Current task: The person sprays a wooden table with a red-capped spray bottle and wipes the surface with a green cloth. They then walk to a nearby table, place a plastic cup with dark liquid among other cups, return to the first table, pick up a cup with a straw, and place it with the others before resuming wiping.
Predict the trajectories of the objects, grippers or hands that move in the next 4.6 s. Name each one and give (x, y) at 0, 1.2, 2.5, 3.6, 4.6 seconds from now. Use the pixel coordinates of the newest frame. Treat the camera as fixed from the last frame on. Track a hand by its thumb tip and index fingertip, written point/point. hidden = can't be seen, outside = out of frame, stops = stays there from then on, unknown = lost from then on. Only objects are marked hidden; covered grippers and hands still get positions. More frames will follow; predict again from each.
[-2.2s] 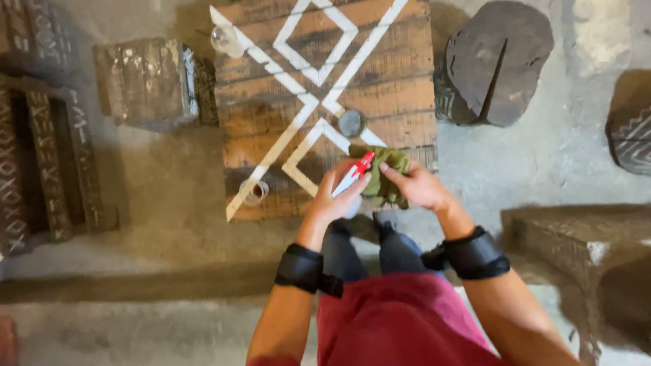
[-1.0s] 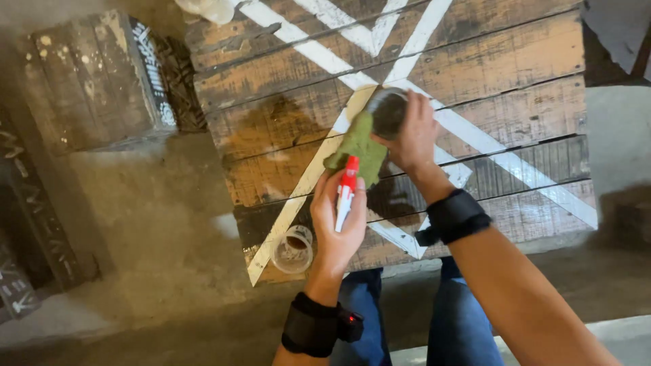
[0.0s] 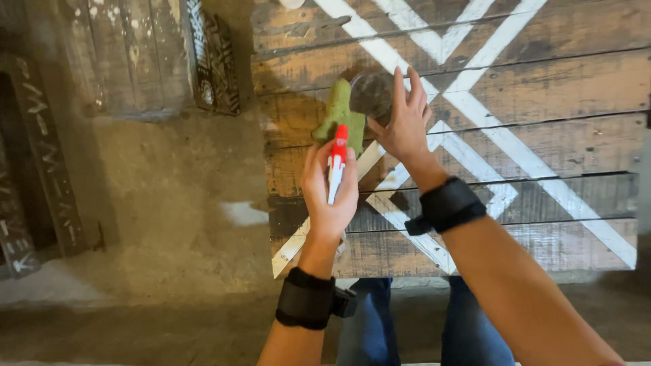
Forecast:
white spray bottle with red nozzle: (337, 168) (601, 159) (457, 191) (503, 131) (464, 173)
green cloth: (340, 115) outside (501, 110) (641, 64) (596, 86)
left hand: (349, 153)/(342, 143) (646, 150)/(612, 150) (479, 181)/(463, 176) (527, 117)/(514, 108) (487, 158)/(474, 149)
right hand: (369, 122)/(402, 71) outside (471, 139)/(475, 103) (608, 95)/(619, 57) (581, 105)/(574, 91)

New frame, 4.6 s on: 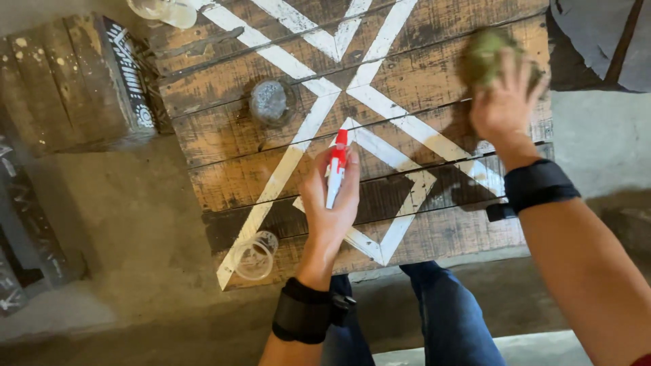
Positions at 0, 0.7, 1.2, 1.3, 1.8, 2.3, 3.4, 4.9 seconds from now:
white spray bottle with red nozzle: (336, 173) (340, 196) (421, 205) (426, 205) (390, 227) (339, 232) (335, 227) (369, 261)
green cloth: (490, 61) (450, 162) (558, 164) (568, 158) (528, 131) (380, 165) (378, 163) (434, 198)
left hand: (353, 156)/(344, 148) (361, 188)/(352, 173) (443, 204)/(429, 193) (446, 203)/(426, 197) (415, 227)/(399, 222) (359, 225)/(349, 218) (357, 220)/(344, 212) (389, 259)/(382, 248)
right hand: (480, 82)/(472, 68) (466, 186)/(466, 168) (579, 175)/(572, 152) (586, 169)/(579, 148) (515, 151)/(530, 126) (364, 188)/(356, 161) (365, 188)/(349, 162) (414, 222)/(410, 187)

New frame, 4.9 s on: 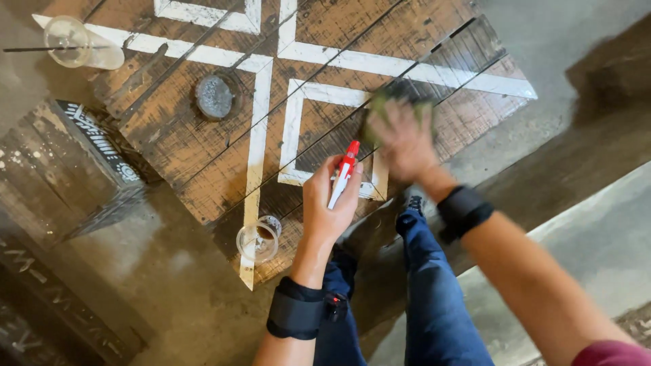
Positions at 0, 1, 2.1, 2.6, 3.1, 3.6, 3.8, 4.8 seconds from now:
white spray bottle with red nozzle: (343, 177) (365, 186) (359, 160) (354, 182) (363, 189) (364, 188) (361, 191) (281, 220)
green cloth: (397, 114) (417, 104) (365, 138) (473, 86) (418, 125) (457, 115) (385, 162) (366, 126)
left hand: (358, 166)/(351, 162) (382, 179)/(373, 171) (374, 153)/(365, 148) (368, 177)/(359, 171) (379, 184)/(371, 178) (379, 182)/(371, 175) (377, 186)/(369, 178) (294, 213)/(289, 206)
right hand: (390, 146)/(371, 114) (390, 140)/(425, 92) (376, 183)/(356, 153) (453, 124)/(462, 86) (437, 155)/(417, 128) (439, 151)/(449, 113) (373, 207)/(367, 174) (346, 154)/(354, 122)

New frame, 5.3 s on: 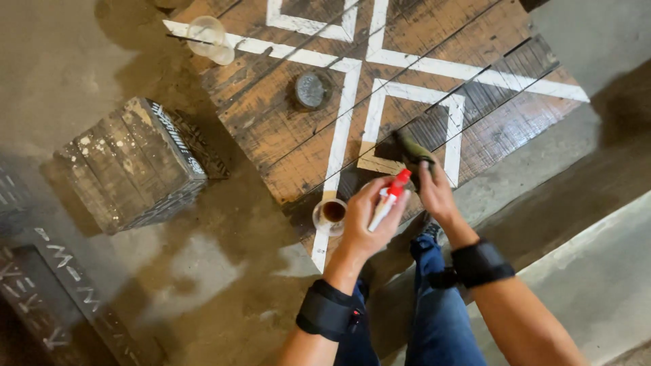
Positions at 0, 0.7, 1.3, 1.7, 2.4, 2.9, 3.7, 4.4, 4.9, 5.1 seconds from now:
white spray bottle with red nozzle: (388, 202) (262, 218) (221, 284) (216, 256) (278, 160) (314, 136) (306, 137) stops
green cloth: (415, 150) (438, 161) (196, 269) (156, 253) (235, 147) (273, 137) (288, 173) stops
clear plastic cup with dark liquid: (331, 216) (331, 216) (331, 216) (331, 216) (331, 216) (331, 216) (331, 216) (344, 225) (486, 241) (595, 242)
left hand: (407, 194)/(400, 183) (281, 215)/(272, 193) (222, 307)/(212, 276) (203, 258)/(180, 242) (273, 171)/(252, 142) (290, 160)/(266, 137) (304, 196)/(299, 181) (341, 255)/(332, 213) (536, 300)/(531, 228) outside
right hand: (419, 165)/(414, 149) (475, 167)/(447, 149) (221, 261)/(208, 227) (270, 260)/(265, 215) (273, 186)/(266, 171) (302, 153)/(293, 129) (350, 190)/(358, 176) (361, 237)/(363, 215) (527, 304)/(543, 240) outside

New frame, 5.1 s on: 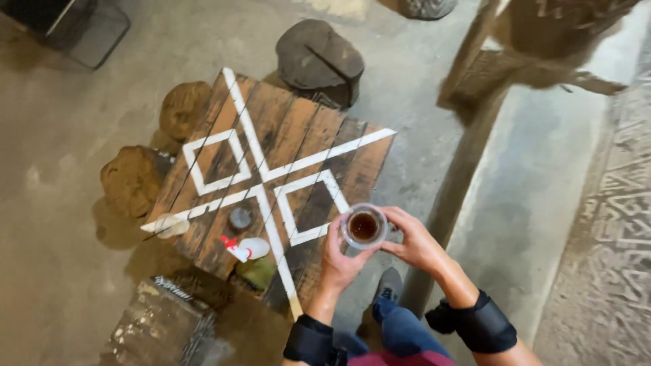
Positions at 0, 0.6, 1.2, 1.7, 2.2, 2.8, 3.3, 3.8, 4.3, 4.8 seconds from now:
clear plastic cup with dark liquid: (364, 227) (399, 122) outside outside outside outside outside outside outside outside
left hand: (377, 246)/(350, 213) (412, 135)/(388, 98) outside outside outside outside outside outside outside outside
right hand: (374, 245)/(370, 209) (407, 139)/(411, 102) (441, 10)/outside outside outside outside outside outside outside outside

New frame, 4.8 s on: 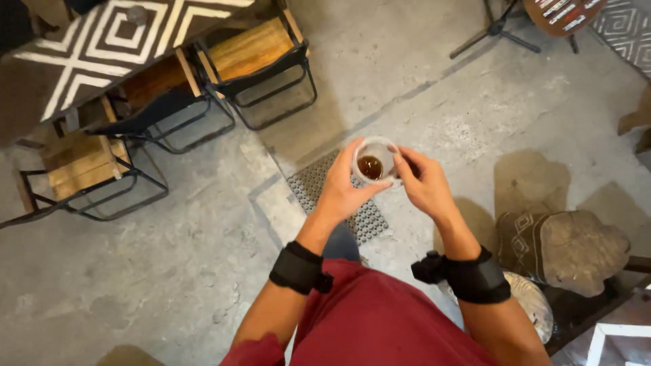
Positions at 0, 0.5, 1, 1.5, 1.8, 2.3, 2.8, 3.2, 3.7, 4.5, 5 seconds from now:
clear plastic cup with dark liquid: (375, 162) (362, 3) outside outside outside outside outside outside outside outside outside
left hand: (388, 184)/(362, 137) (373, 22)/outside outside outside outside outside outside outside outside outside outside
right hand: (397, 159)/(391, 149) (381, 6)/(376, 6) outside outside outside outside outside outside outside outside outside

